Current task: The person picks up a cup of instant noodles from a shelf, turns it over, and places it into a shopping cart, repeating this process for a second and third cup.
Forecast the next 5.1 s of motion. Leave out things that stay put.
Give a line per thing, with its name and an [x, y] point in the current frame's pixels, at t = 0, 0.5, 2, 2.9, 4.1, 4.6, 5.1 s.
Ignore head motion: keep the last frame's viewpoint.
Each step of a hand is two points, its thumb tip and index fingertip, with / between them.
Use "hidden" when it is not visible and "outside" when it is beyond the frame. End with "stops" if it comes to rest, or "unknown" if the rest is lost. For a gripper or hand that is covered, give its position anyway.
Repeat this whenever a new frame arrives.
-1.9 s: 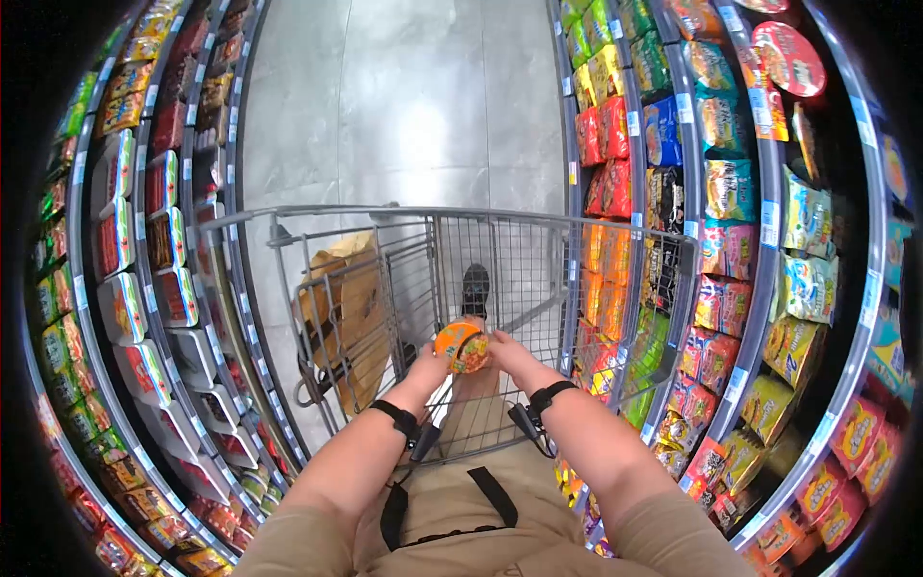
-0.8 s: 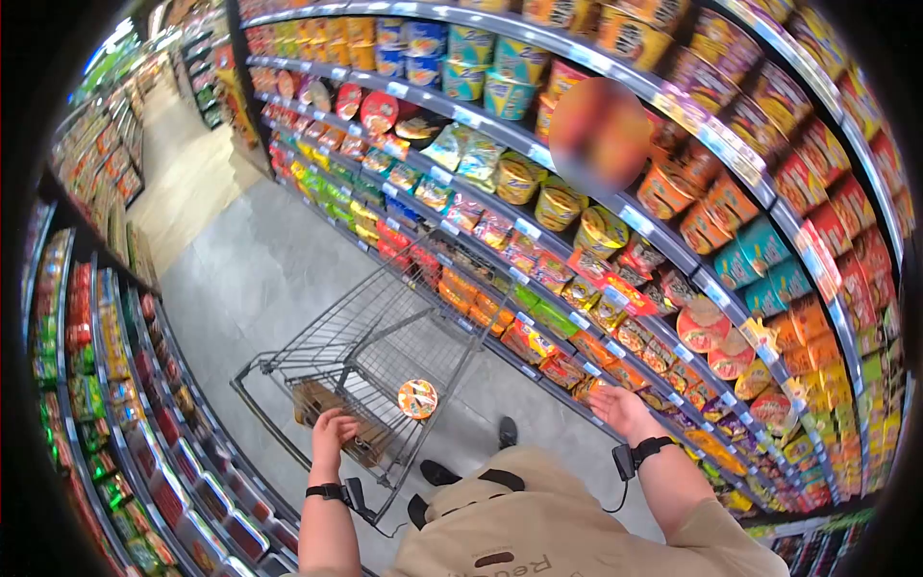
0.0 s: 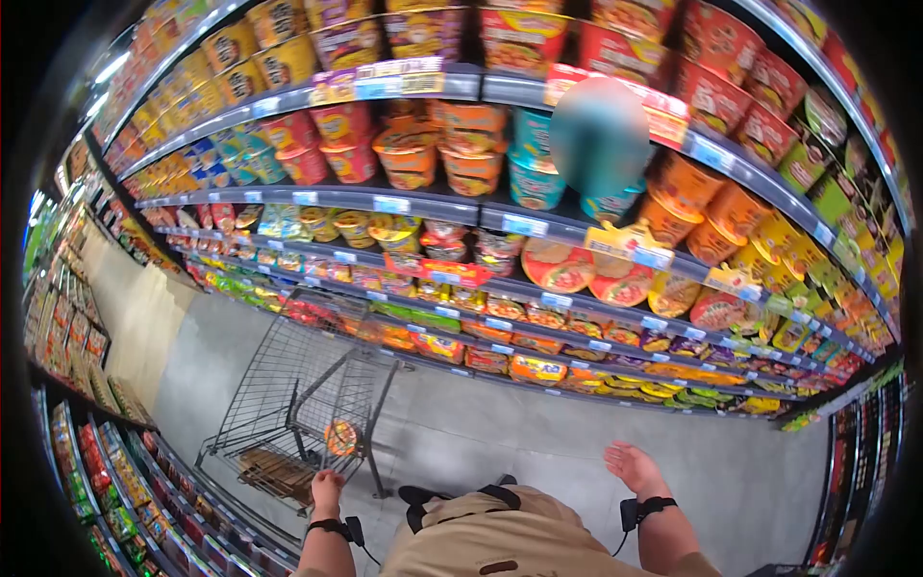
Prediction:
orange instant noodle cup: [469, 125] [469, 125] [462, 146] [462, 172] [388, 443] [243, 484] [252, 448]
left hand: [330, 470]/[333, 469] [391, 425]/[395, 421] [435, 138]/[443, 126] [428, 200]/[425, 155] [371, 482]/[350, 444] [246, 514]/[228, 491] [249, 477]/[248, 463]
right hand: [622, 447]/[613, 444] [662, 430]/[654, 424] [484, 164]/[481, 136] [516, 225]/[506, 184] [451, 452]/[421, 414] [257, 478]/[252, 457] [252, 431]/[255, 423]

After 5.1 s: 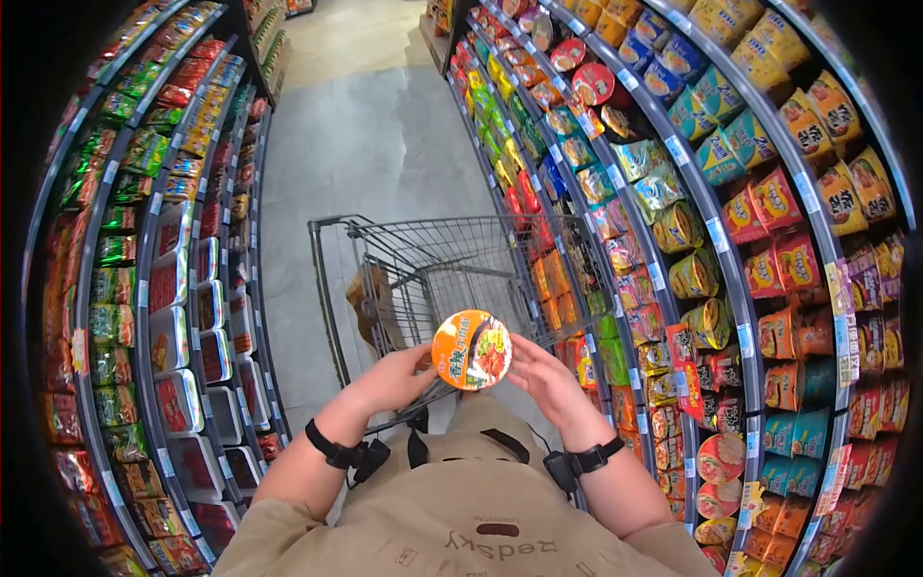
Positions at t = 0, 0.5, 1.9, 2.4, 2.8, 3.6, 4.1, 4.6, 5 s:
left hand: [436, 374]/[440, 348] [444, 346]/[441, 348] [401, 335]/[405, 323] [393, 344]/[398, 335] [464, 382]/[467, 362] [643, 508]/[653, 494] [726, 466]/[740, 458] [805, 426]/[818, 408] [803, 427]/[806, 430]
right hand: [521, 362]/[508, 337] [488, 338]/[480, 336] [570, 378]/[562, 363] [594, 475]/[590, 461] [609, 516]/[606, 501] outside [686, 554]/[689, 541] [787, 493]/[797, 475] [791, 478]/[799, 461]

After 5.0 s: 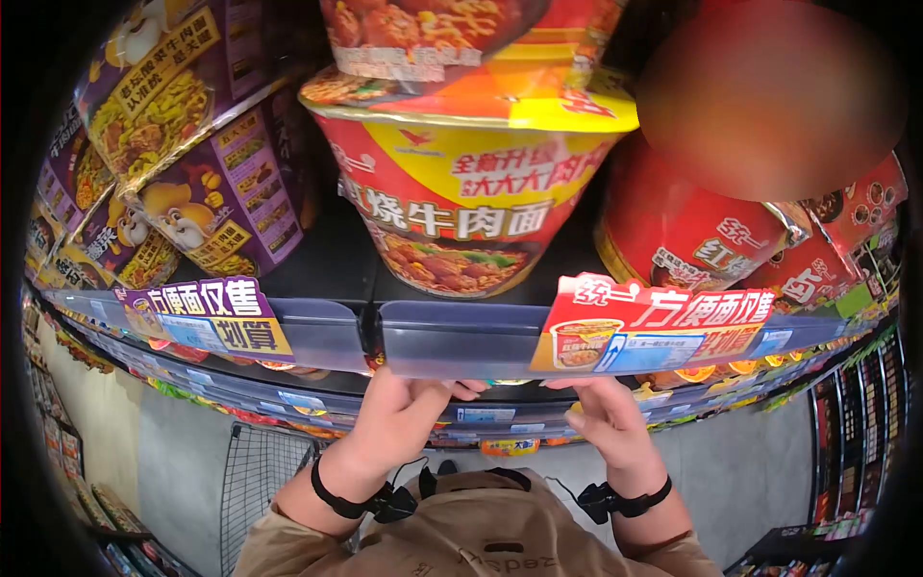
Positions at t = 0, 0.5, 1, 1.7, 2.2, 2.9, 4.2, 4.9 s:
teal instant noodle cup: [502, 381] [531, 412] outside outside outside outside outside outside
left hand: [449, 382]/[471, 363] [483, 489]/[442, 417] outside outside outside outside outside outside
right hand: [569, 425]/[552, 381] [616, 509]/[598, 498] outside/[585, 545] outside outside outside [290, 563]/[298, 562] outside

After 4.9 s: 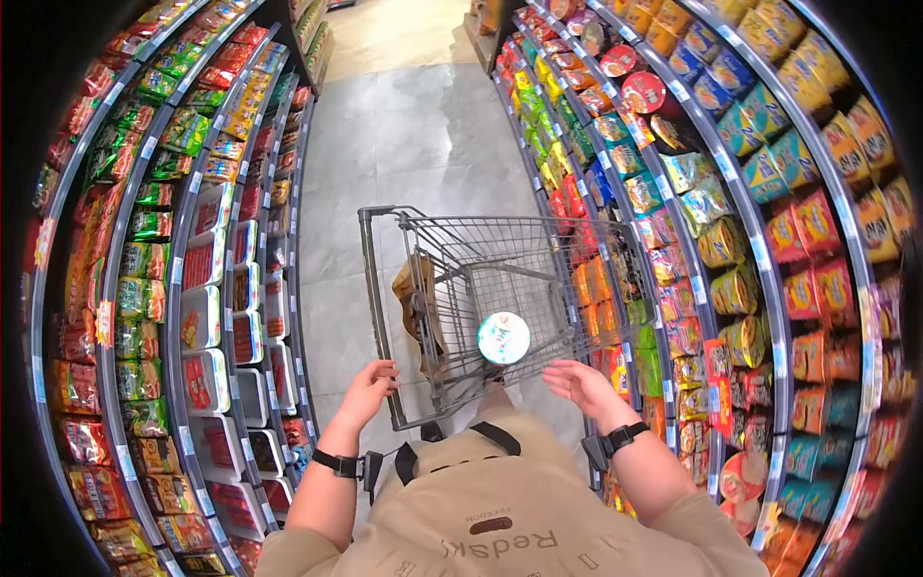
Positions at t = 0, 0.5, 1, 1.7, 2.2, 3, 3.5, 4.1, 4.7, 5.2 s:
teal instant noodle cup: [806, 411] [806, 411] [806, 411] [806, 411] [806, 411] [801, 446] [795, 469] [757, 532] [724, 562] [688, 508]
left hand: [386, 379]/[393, 364] [382, 405]/[392, 388] [403, 396]/[409, 379] [585, 447]/[587, 426] [692, 470]/[698, 453] [800, 458]/[800, 453] [794, 465]/[806, 454] [737, 544]/[763, 518] [691, 569]/[721, 548] [624, 524]/[663, 484]
right hand: [565, 369]/[553, 362] [584, 461]/[575, 451] [620, 509]/[612, 498] [667, 568]/[664, 560] [709, 568]/[709, 558] [788, 503]/[796, 488] [791, 510]/[800, 493] outside/[754, 559] outside/[719, 574] [689, 547]/[689, 509]

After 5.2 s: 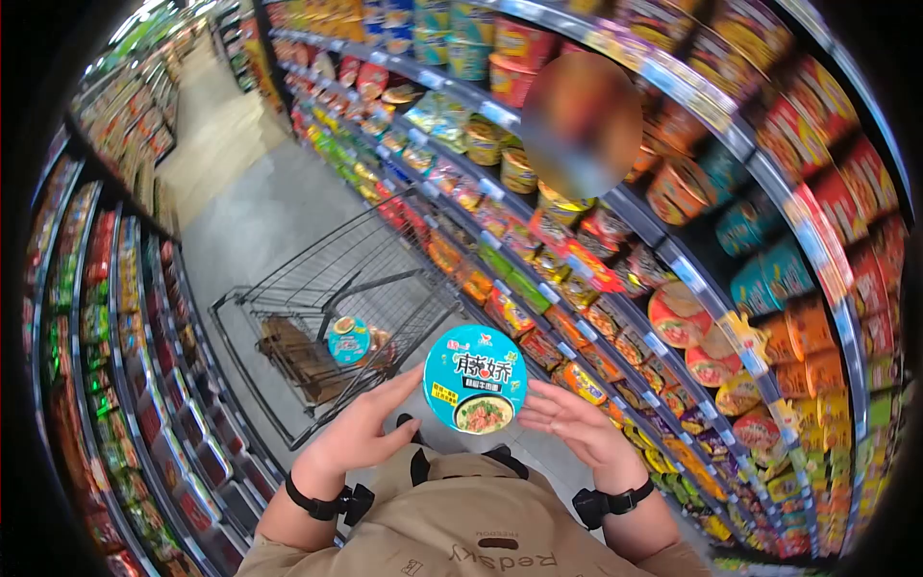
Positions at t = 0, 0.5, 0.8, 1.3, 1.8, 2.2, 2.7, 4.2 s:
teal instant noodle cup: [475, 379] [316, 329] [318, 307] [386, 283] [416, 312] [406, 324] stops
left hand: [412, 428]/[423, 368] [274, 381]/[266, 327] [279, 346]/[273, 300] [367, 290]/[362, 287] [406, 310]/[401, 316] [409, 312]/[407, 316] [326, 292]/[332, 285] [478, 292]/[486, 291]
right hand: [554, 427]/[530, 382] [344, 342]/[344, 315] [336, 306]/[339, 289] [390, 253]/[391, 256] [411, 284]/[413, 290] [399, 300]/[400, 304] [411, 290]/[416, 291] [654, 399]/[644, 390]

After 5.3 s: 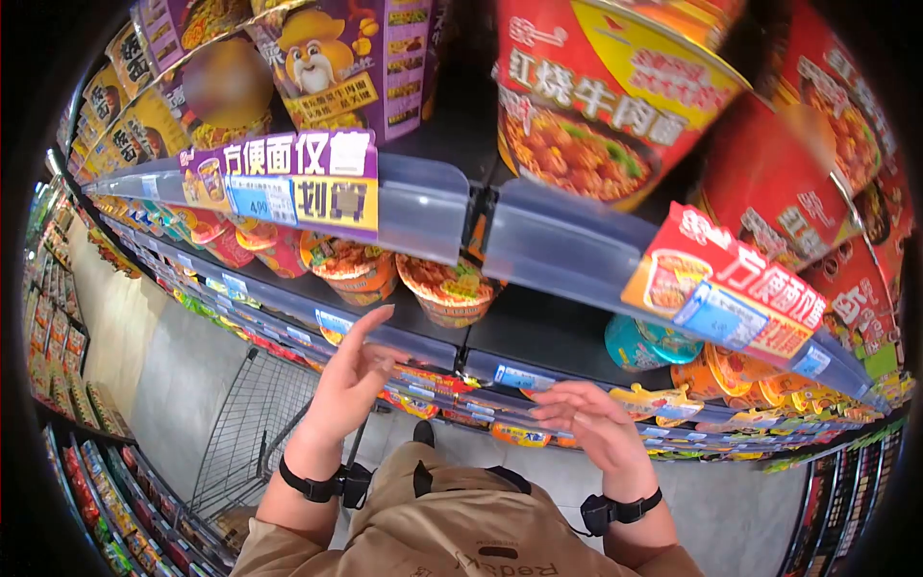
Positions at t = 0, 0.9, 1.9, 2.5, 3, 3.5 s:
orange instant noodle cup: [448, 287] [472, 317] [374, 529] [232, 574] [204, 566] [219, 507]
left hand: [384, 371]/[387, 314] [415, 374]/[417, 298] [354, 568]/[329, 527] outside/[224, 572] outside/[202, 567] [224, 527]/[223, 509]
right hand: [578, 417]/[554, 387] [561, 382]/[552, 304] [484, 565]/[434, 498] outside/[256, 551] outside/[223, 544] [234, 505]/[235, 482]

